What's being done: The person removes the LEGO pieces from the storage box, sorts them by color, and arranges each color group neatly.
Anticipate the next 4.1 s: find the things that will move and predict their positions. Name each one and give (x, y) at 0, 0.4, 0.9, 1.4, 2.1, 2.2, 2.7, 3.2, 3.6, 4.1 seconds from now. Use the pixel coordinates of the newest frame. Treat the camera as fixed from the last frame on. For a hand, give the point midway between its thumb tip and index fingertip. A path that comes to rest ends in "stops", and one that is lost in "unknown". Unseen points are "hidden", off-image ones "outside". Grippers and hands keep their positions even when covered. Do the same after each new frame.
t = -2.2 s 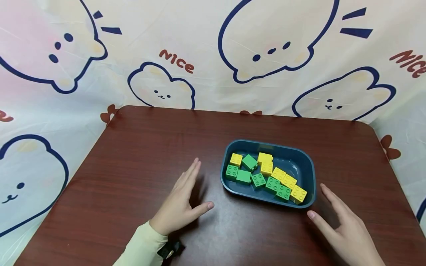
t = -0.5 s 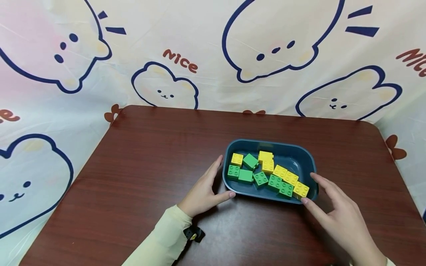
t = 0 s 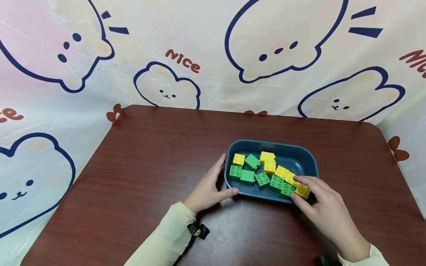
right hand: (287, 187) (277, 187) (270, 185) (260, 182) stops

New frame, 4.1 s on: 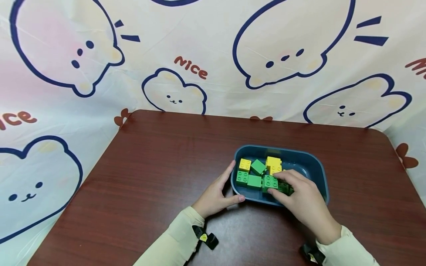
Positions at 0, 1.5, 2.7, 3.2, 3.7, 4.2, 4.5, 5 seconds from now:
green LEGO brick: (270, 183) (259, 200) (242, 216) (239, 218) (239, 219) (238, 223) stops
right hand: (265, 184) (255, 202) (238, 220) (233, 222) (234, 224) stops

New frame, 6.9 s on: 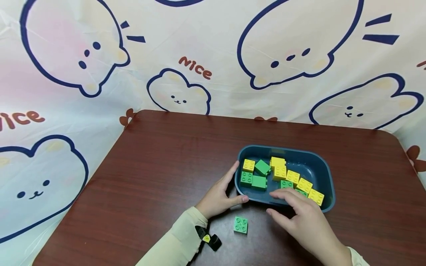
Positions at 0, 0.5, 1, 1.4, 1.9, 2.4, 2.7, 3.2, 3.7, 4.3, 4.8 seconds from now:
green LEGO brick: (287, 186) (287, 186) (287, 186) (287, 188) (286, 187) (283, 189) (282, 190) (281, 188) (283, 188) (278, 198) (274, 203)
right hand: (263, 203) (273, 194) (277, 191) (277, 188) (277, 187) (272, 190) (271, 189) (271, 187) (277, 186) (272, 199) (267, 203)

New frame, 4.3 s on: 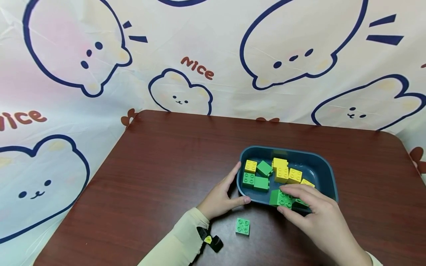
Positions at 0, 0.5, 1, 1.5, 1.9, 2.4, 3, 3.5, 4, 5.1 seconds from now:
green LEGO brick: (282, 199) (278, 205) (274, 209) (269, 215) (264, 221) (261, 226) (258, 228) stops
right hand: (275, 200) (270, 204) (265, 210) (261, 216) (256, 221) (251, 227) (247, 230) (246, 231) (246, 230) (262, 215)

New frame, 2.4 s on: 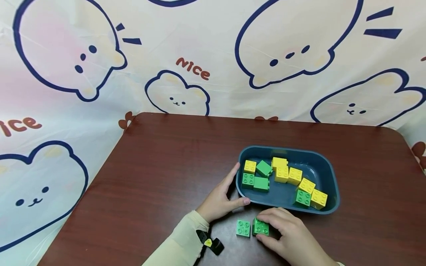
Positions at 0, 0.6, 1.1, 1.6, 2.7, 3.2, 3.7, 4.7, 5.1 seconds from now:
right hand: (252, 229) (247, 232) (246, 233) (246, 233) (262, 216) (278, 203) (280, 201) (281, 199) (286, 195)

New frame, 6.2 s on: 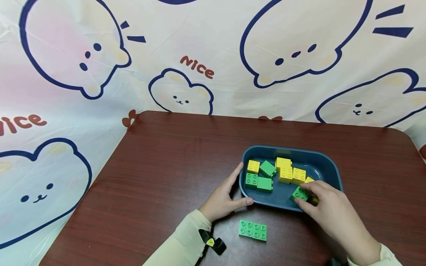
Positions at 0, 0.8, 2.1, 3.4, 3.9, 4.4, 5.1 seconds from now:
green LEGO brick: (300, 194) (299, 195) (297, 195) (288, 216) (281, 229) (276, 235) (274, 234)
right hand: (292, 194) (289, 194) (289, 193) (280, 218) (271, 230) (266, 236) (264, 236)

